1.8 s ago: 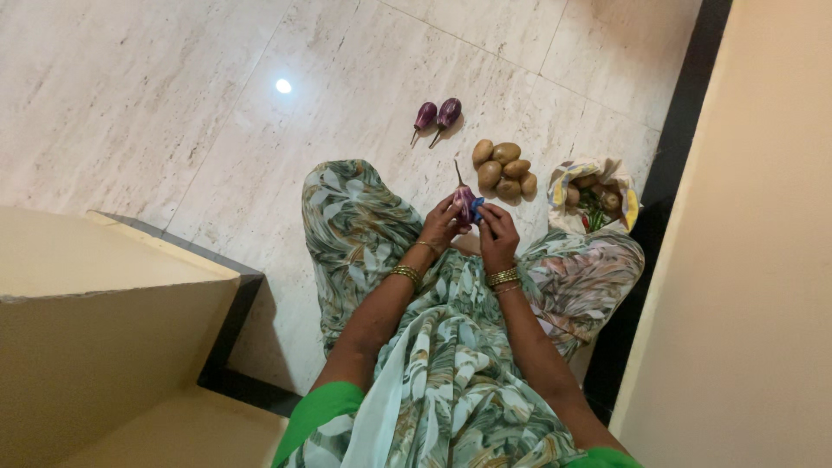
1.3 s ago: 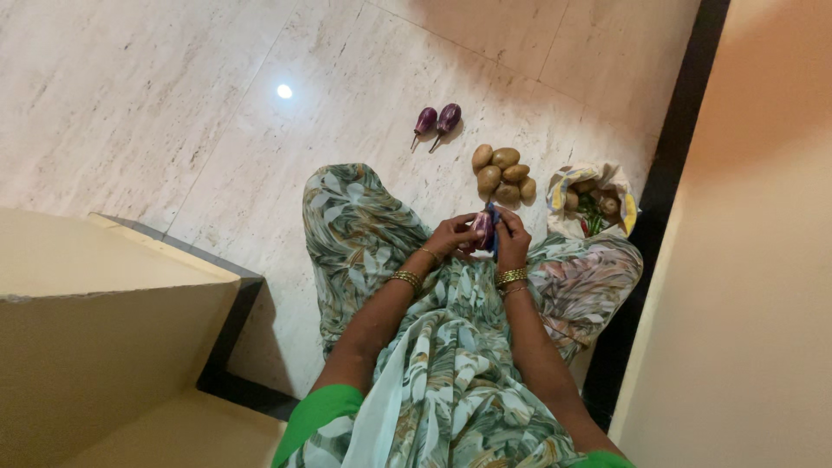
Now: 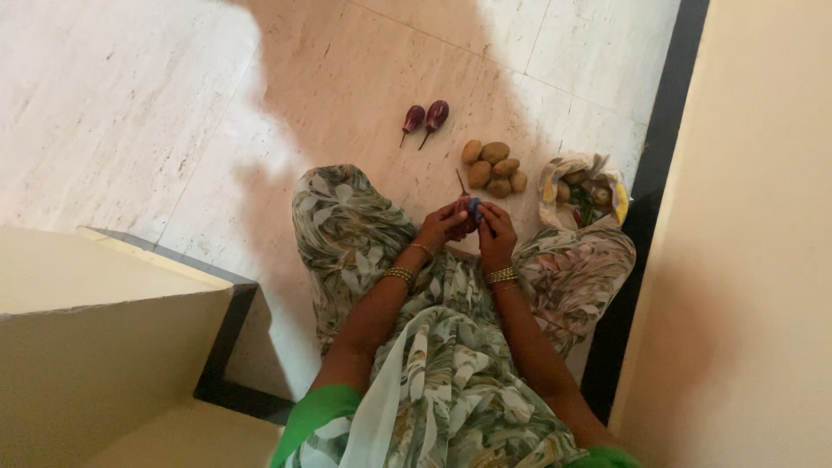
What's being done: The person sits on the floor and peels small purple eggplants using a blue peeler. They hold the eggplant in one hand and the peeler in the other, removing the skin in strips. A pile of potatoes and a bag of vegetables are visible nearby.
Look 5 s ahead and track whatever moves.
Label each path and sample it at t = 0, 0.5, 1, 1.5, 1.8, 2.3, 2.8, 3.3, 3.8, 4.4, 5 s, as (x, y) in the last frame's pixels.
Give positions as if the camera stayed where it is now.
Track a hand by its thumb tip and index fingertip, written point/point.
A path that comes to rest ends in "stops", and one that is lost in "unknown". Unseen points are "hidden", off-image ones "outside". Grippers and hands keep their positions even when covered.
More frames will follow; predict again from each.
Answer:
striped purple eggplant: (464, 213) (455, 207) (472, 227) (467, 218) (466, 217) (477, 225) (449, 203) (461, 213) (472, 225) (460, 211) (451, 207)
left hand: (463, 213)/(466, 203) (451, 201)/(455, 191) (471, 225)/(474, 212) (465, 218)/(469, 205) (463, 217)/(466, 205) (471, 223)/(476, 211) (448, 203)/(453, 196) (460, 213)/(462, 201) (468, 226)/(470, 214) (459, 211)/(461, 201) (452, 205)/(457, 199)
right hand: (484, 218)/(482, 205) (474, 219)/(471, 208) (491, 219)/(488, 205) (486, 220)/(482, 206) (484, 220)/(481, 207) (492, 217)/(490, 206) (465, 224)/(464, 210) (481, 217)/(479, 205) (488, 216)/(486, 204) (479, 217)/(476, 205) (472, 221)/(470, 208)

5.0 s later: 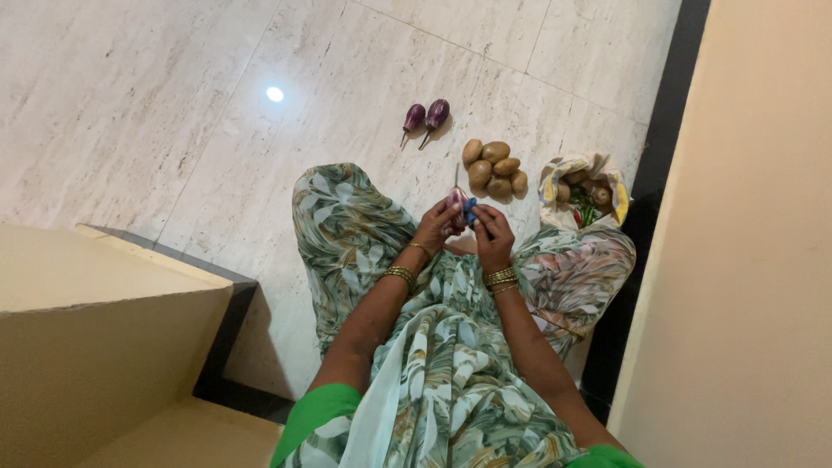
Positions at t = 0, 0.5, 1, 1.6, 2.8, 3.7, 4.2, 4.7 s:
striped purple eggplant: (456, 208) (452, 204) (466, 214) (476, 224) (476, 229) (467, 225) (474, 228) (464, 215)
blue peeler: (469, 212) (462, 213) (478, 216) (487, 223) (488, 224) (477, 213) (487, 223) (477, 217)
left hand: (457, 206)/(462, 200) (449, 201)/(451, 193) (462, 210)/(466, 199) (471, 224)/(476, 210) (473, 228)/(477, 215) (465, 220)/(468, 208) (472, 223)/(476, 216) (462, 212)/(464, 202)
right hand: (477, 222)/(475, 210) (472, 225)/(470, 213) (485, 221)/(484, 208) (494, 220)/(492, 208) (495, 220)/(493, 210) (485, 222)/(482, 211) (493, 218)/(491, 209) (483, 223)/(483, 212)

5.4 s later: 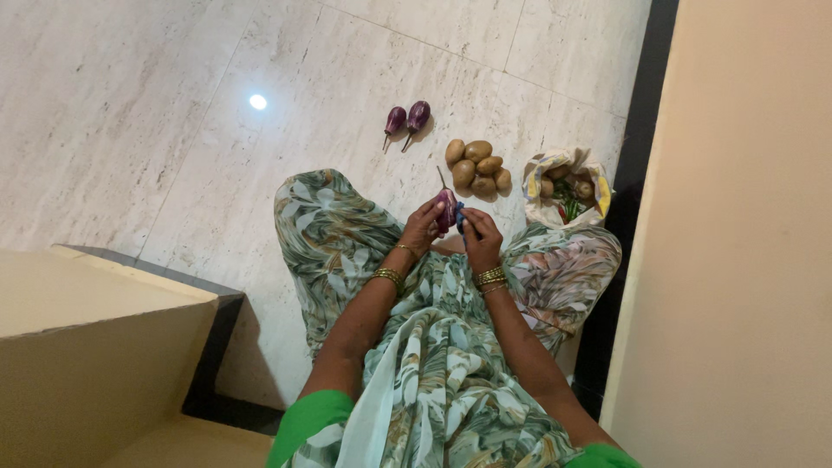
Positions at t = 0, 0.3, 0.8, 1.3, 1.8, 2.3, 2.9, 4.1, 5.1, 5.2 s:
striped purple eggplant: (446, 209) (461, 227) (459, 225) (446, 209) (438, 203) (448, 214) (449, 214) (457, 217) (446, 210) (461, 219)
blue peeler: (460, 216) (474, 224) (472, 224) (459, 216) (449, 217) (461, 214) (463, 216) (468, 215) (460, 217) (475, 223)
left hand: (441, 206)/(447, 200) (459, 226)/(463, 215) (457, 226)/(460, 211) (444, 212)/(445, 200) (438, 207)/(438, 195) (444, 216)/(447, 206) (448, 217)/(450, 209) (453, 217)/(455, 206) (445, 210)/(448, 201) (456, 226)/(458, 213)

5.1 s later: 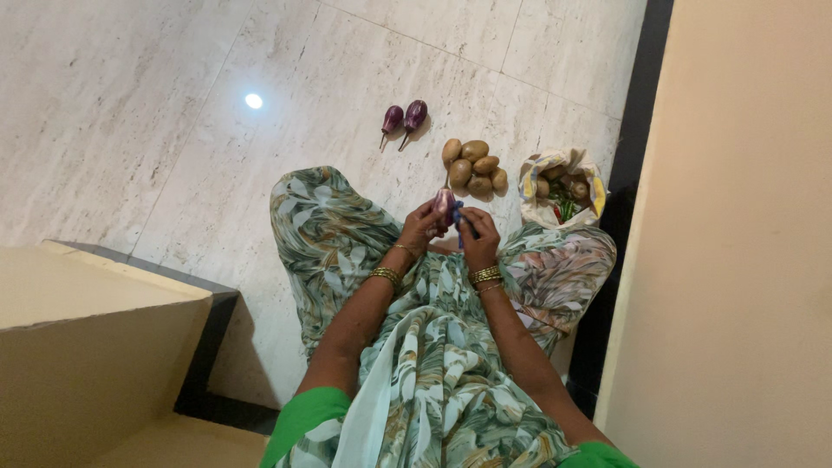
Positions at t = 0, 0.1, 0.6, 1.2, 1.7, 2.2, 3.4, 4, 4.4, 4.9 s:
striped purple eggplant: (443, 209) (458, 218) (441, 211) (442, 210) (433, 202) (440, 203) (443, 211) (442, 211) (462, 235) (449, 219)
blue peeler: (458, 216) (473, 222) (454, 214) (456, 214) (445, 214) (452, 214) (456, 214) (457, 215) (475, 226) (462, 216)
left hand: (442, 209)/(446, 200) (453, 225)/(455, 212) (442, 208)/(447, 200) (444, 208)/(449, 203) (429, 200)/(435, 196) (436, 204)/(441, 198) (442, 209)/(446, 202) (440, 210)/(444, 202) (463, 234)/(465, 220) (451, 215)/(456, 209)
right hand: (463, 222)/(463, 211) (476, 218)/(476, 208) (460, 222)/(460, 212) (464, 223)/(462, 213) (454, 226)/(452, 214) (459, 222)/(459, 212) (462, 222)/(463, 212) (464, 221)/(465, 213) (480, 217)/(479, 209) (469, 220)/(469, 211)

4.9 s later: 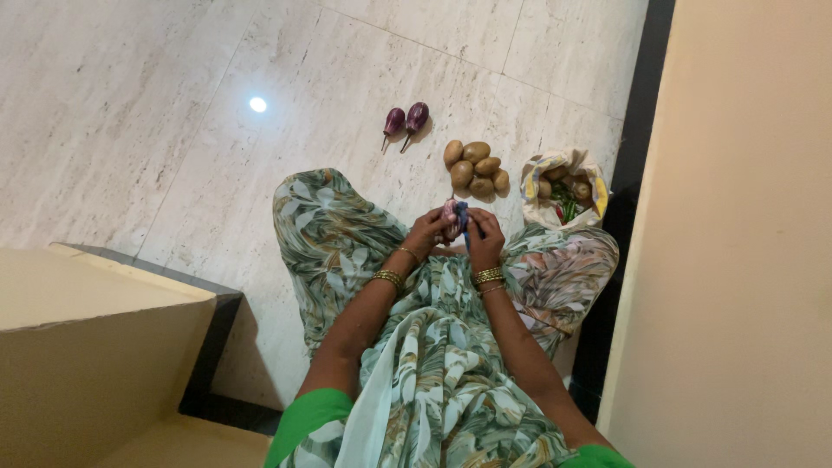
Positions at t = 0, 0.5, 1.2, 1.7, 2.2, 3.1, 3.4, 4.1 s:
striped purple eggplant: (450, 220) (439, 210) (456, 220) (438, 206) (446, 213) (455, 219) (448, 214) (442, 208)
left hand: (452, 216)/(457, 210) (440, 208)/(443, 203) (454, 221)/(459, 211) (434, 206)/(438, 197) (441, 208)/(447, 198) (454, 222)/(456, 205) (445, 214)/(448, 202) (438, 205)/(442, 196)

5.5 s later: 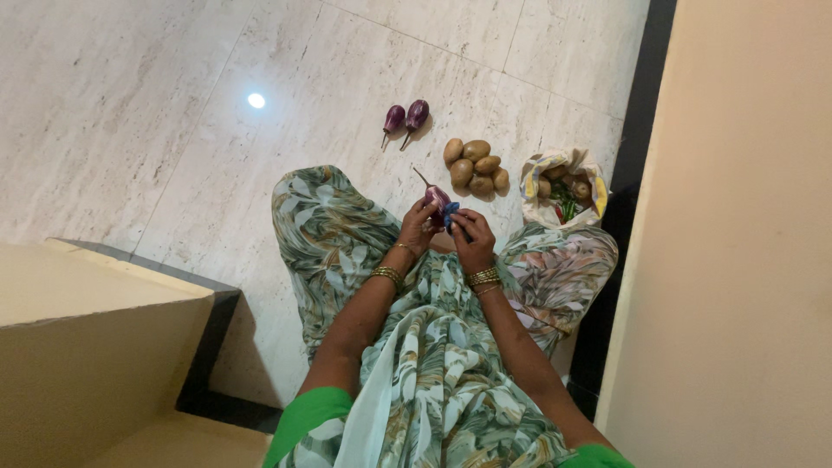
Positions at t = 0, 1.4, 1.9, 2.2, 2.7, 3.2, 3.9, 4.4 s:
striped purple eggplant: (437, 204) (457, 217) (442, 210) (458, 221) (464, 231) (449, 213) (462, 223) (443, 207)
blue peeler: (450, 214) (471, 219) (457, 215) (471, 221) (478, 226) (463, 218) (475, 222) (456, 215)
left hand: (435, 202)/(438, 197) (454, 220)/(456, 204) (442, 206)/(445, 196) (454, 219)/(458, 210) (462, 233)/(465, 221) (447, 215)/(448, 202) (459, 227)/(459, 209) (440, 207)/(442, 196)
right hand: (456, 225)/(456, 216) (478, 220)/(477, 211) (464, 223)/(464, 214) (478, 218)/(477, 210) (483, 216)/(481, 210) (471, 220)/(469, 212) (481, 218)/(480, 211) (464, 222)/(463, 213)

